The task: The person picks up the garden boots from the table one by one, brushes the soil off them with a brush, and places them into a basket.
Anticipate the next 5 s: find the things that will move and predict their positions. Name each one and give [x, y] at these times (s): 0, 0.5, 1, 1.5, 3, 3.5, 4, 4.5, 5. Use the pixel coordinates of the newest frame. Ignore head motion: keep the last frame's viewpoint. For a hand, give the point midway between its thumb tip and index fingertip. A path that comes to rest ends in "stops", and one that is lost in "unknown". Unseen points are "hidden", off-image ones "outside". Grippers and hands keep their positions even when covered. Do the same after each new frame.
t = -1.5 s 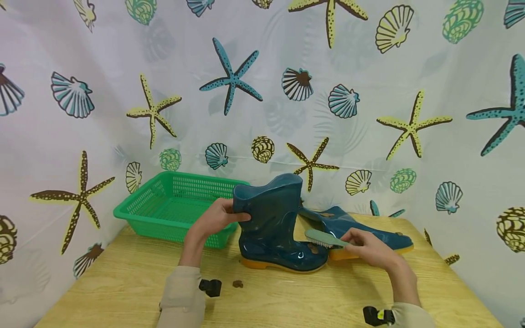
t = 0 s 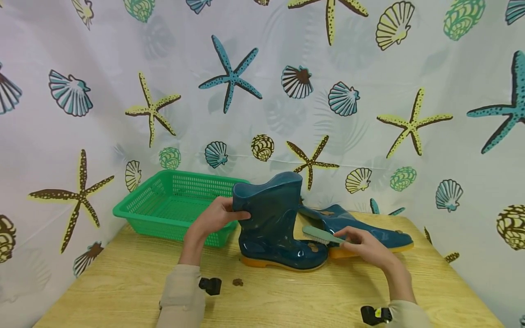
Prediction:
pale green scrub brush: [325, 236] [330, 244] [331, 242] [332, 239] [330, 245] [322, 248] [327, 241] [327, 250] [331, 242]
right hand: [335, 237] [340, 244] [342, 240] [341, 240] [334, 248] [325, 254] [329, 245] [330, 252] [332, 247]

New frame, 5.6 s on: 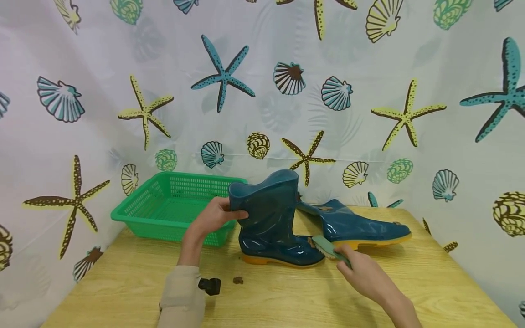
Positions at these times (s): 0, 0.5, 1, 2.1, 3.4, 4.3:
pale green scrub brush: [329, 250] [332, 248] [331, 246] [324, 242] [316, 260] [317, 232]
right hand: [332, 251] [335, 250] [334, 247] [328, 245] [321, 258] [323, 233]

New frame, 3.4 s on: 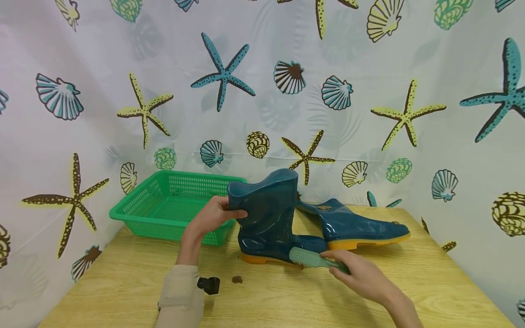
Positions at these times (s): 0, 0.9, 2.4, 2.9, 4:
pale green scrub brush: [316, 260] [317, 231] [312, 198] [308, 200] [302, 200]
left hand: [250, 211] [250, 210] [245, 179] [267, 200] [282, 209]
right hand: [320, 257] [323, 232] [313, 199] [309, 201] [305, 203]

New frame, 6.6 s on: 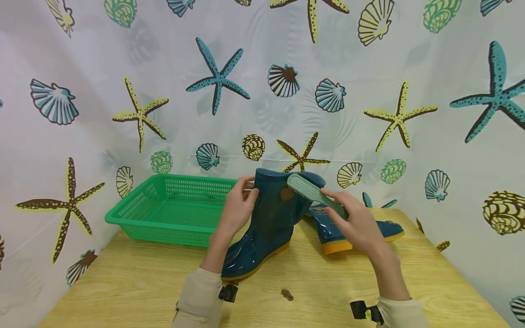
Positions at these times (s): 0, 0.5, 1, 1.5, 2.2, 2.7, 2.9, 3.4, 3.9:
pale green scrub brush: [315, 193] [315, 192] [317, 192] [315, 193] [307, 192] [304, 201] [310, 195] [302, 199] [306, 203]
left hand: [260, 183] [263, 196] [260, 191] [264, 190] stops
right hand: [322, 199] [321, 198] [325, 199] [323, 198] [315, 198] [313, 204] [318, 200] [310, 203] [314, 206]

